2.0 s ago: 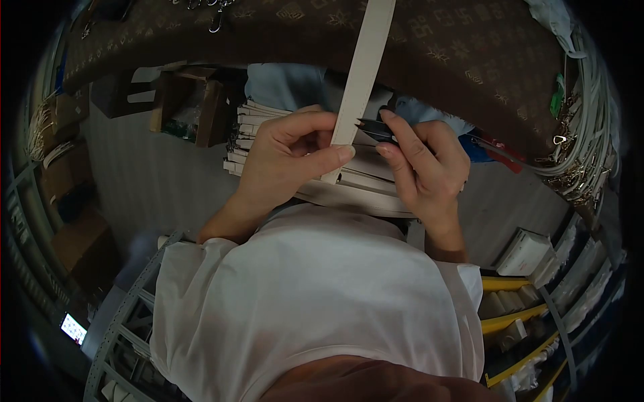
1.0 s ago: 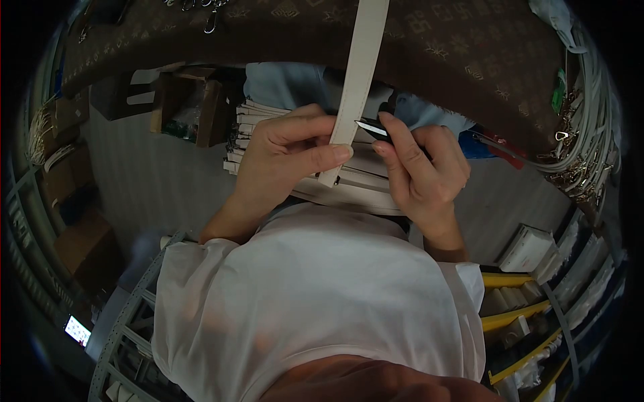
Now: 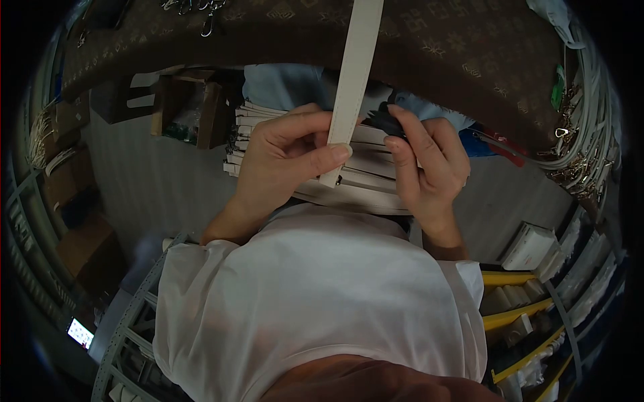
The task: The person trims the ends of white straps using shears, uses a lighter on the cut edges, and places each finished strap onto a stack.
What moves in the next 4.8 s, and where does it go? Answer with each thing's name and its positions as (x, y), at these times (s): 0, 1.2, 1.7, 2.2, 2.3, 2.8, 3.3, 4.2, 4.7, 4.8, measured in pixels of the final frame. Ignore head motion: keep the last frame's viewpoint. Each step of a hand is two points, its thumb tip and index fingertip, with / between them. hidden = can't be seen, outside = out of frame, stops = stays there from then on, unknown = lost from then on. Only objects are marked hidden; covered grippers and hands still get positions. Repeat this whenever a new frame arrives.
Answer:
white strap with metal clasps: (354, 72) (352, 70) (349, 78) (383, 174) (368, 187) hidden hidden hidden hidden hidden
white strap with metal clasps: hidden hidden hidden hidden hidden outside outside (324, 54) (321, 66) (320, 67)
black thread snips: (386, 123) (407, 104) (396, 9) (541, 171) (512, 208) (487, 171) (401, 61) (402, 90) (364, 140) (363, 140)
left hand: (346, 152)/(353, 121) (348, 150)/(354, 126) (326, 191)/(334, 177) (227, 187)/(232, 174) (230, 185)/(236, 174) outside (351, 106)/(371, 100) (312, 147)/(332, 126) (314, 153)/(328, 139) (314, 153)/(328, 138)
right hand: (380, 143)/(394, 111) (393, 116)/(404, 94) (347, 23)/(341, 31) (546, 177)/(535, 164) (503, 195)/(491, 195) (481, 165)/(465, 177) (382, 75)/(373, 86) (378, 103)/(381, 71) (362, 161)/(360, 126) (362, 161)/(360, 126)

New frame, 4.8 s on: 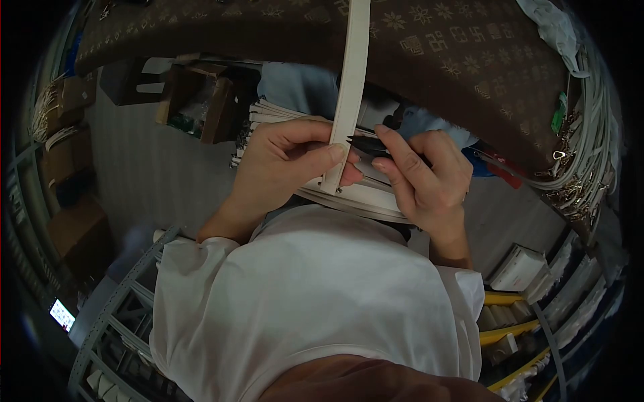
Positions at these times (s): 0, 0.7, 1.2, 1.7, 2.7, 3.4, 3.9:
white strap with metal clasps: (353, 72) (352, 75) (355, 76) (342, 75) (348, 77) outside (368, 37)
black thread snips: (376, 148) (375, 143) (388, 120) (371, 138) (413, 126) (507, 33) (516, 31)
green lighter: (560, 114) (560, 114) (560, 114) (560, 114) (560, 114) (560, 114) (569, 96)
left hand: (338, 151)/(351, 140) (337, 147)/(351, 138) (337, 152)/(353, 140) (335, 146)/(347, 132) (338, 146)/(351, 134) (347, 111)/(369, 98) (338, 112)/(351, 102)
right hand: (380, 164)/(384, 131) (378, 156)/(385, 127) (349, 129)/(351, 117) (371, 157)/(380, 124) (381, 141)/(396, 113) (484, 38)/(502, 29) (562, 98)/(565, 106)

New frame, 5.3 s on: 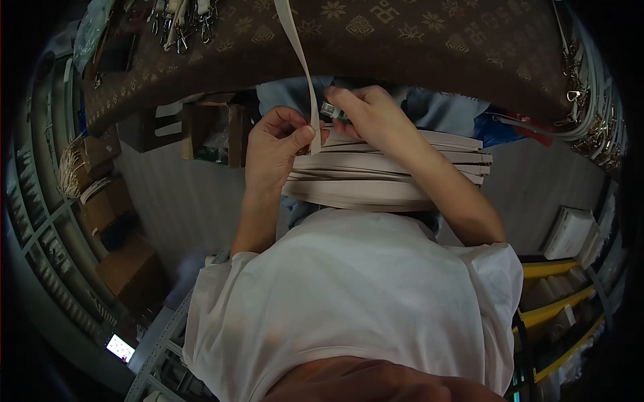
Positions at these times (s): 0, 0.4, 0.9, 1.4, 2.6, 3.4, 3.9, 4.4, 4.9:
white strap with metal clasps: (302, 58) (297, 63) (305, 61) (296, 52) (269, 78) (267, 79) (283, 51) (331, 38) (325, 48)
black thread snips: outside outside outside outside outside hidden hidden outside (360, 86)
green lighter: (336, 114) (344, 95) (526, 21) hidden (320, 117) (292, 123) (461, 19) (542, 12) (542, 12)
left hand: (310, 128)/(302, 122) (301, 127)/(300, 126) (309, 129)/(320, 114) (294, 126)/(299, 107) (274, 146)/(272, 120) (266, 149)/(262, 139) (273, 137)/(282, 119) (317, 125)/(340, 109) (316, 136)/(334, 111)
right hand: (333, 94)/(343, 129) (348, 86)/(354, 119) (512, 13)/(519, 1) outside (306, 85)/(313, 130) (284, 102)/(294, 137) (467, 30)/(462, 14) outside (394, 91)/(388, 67)

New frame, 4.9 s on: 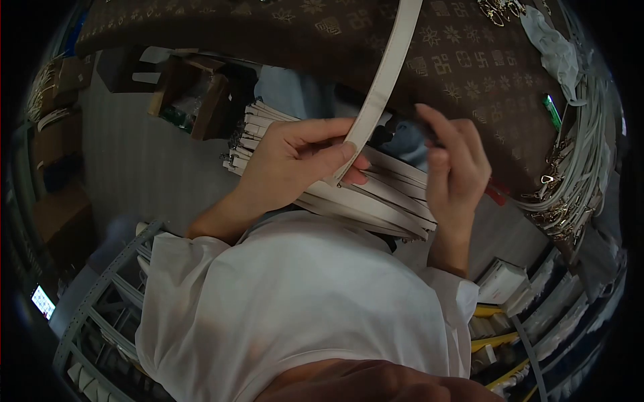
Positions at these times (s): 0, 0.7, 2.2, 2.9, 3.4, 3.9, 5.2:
white strap with metal clasps: (387, 72) (387, 82) (387, 90) (410, 73) (409, 70) (402, 68) (355, 218)
black thread snips: (423, 129) (381, 139) (405, 112) (363, 148) (359, 146) (382, 132) (474, 250)
left hand: (344, 147)/(365, 129) (347, 149)/(364, 130) (347, 160)/(364, 156) (333, 155)/(347, 157) (331, 151)/(340, 162) (328, 147)/(349, 148) (255, 181)/(253, 176)
right hand: (428, 137)/(433, 116) (381, 156)/(391, 127) (372, 114)/(364, 131) (380, 160)/(374, 126) (376, 159)/(379, 124) (375, 144)/(394, 113) (466, 242)/(456, 248)

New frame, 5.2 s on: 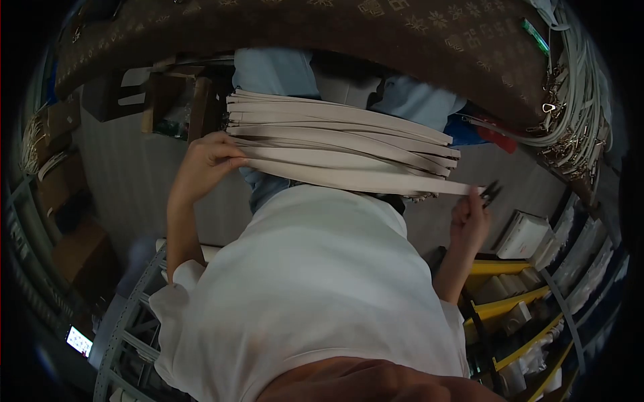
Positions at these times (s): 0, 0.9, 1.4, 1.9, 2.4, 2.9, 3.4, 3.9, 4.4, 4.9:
black thread snips: (488, 195) (456, 86) (381, 26) (373, 28) outside (393, 4) (379, 48) (353, 50) (351, 46) (410, 21)
left hand: (245, 163)/(242, 159) outside (346, 86)/(352, 70) (330, 103)/(341, 78) (317, 76)/(331, 58) (310, 54)/(320, 71) (303, 50)/(317, 39) (304, 51)/(317, 44) (299, 49)/(312, 40) (304, 48)/(317, 48)
right hand: (478, 189)/(468, 197) (430, 76)/(415, 76) (343, 42)/(339, 52) (329, 58)/(341, 60) (318, 15)/(323, 28) (337, 18)/(345, 33) (374, 63)/(385, 18) (355, 75)/(364, 26) (354, 71)/(362, 24) (387, 38)/(397, 23)

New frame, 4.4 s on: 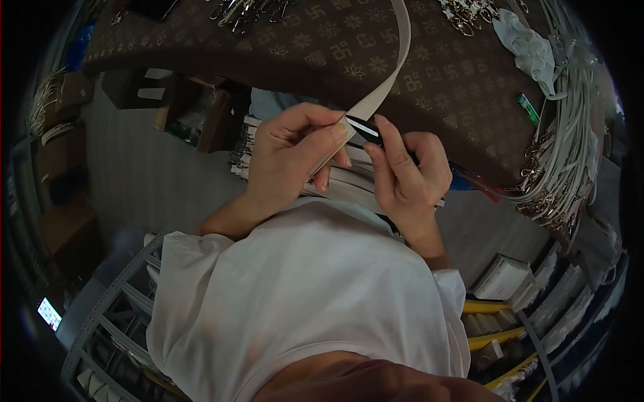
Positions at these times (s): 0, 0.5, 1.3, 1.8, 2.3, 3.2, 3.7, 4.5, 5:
white strap with metal clasps: (392, 76) (390, 78) (399, 86) (377, 83) (379, 89) (368, 94) (362, 97) (360, 101) (359, 102)
black thread snips: (370, 132) (417, 117) (404, 113) (418, 118) (410, 147) (387, 138) (372, 156) (367, 158) (390, 149)
left hand: (335, 130)/(345, 123) (338, 128)/(346, 127) (345, 158)/(341, 154) (343, 164)/(353, 138) (350, 165)/(355, 150) (342, 165)/(345, 157) stops
right hand: (368, 148)/(382, 119) (397, 131)/(407, 115) (375, 114)/(363, 112) (410, 127)/(412, 102) (374, 155)/(380, 146) (354, 153)/(358, 145) (369, 170)/(380, 143) (365, 173)/(374, 147) (377, 159)/(389, 141)

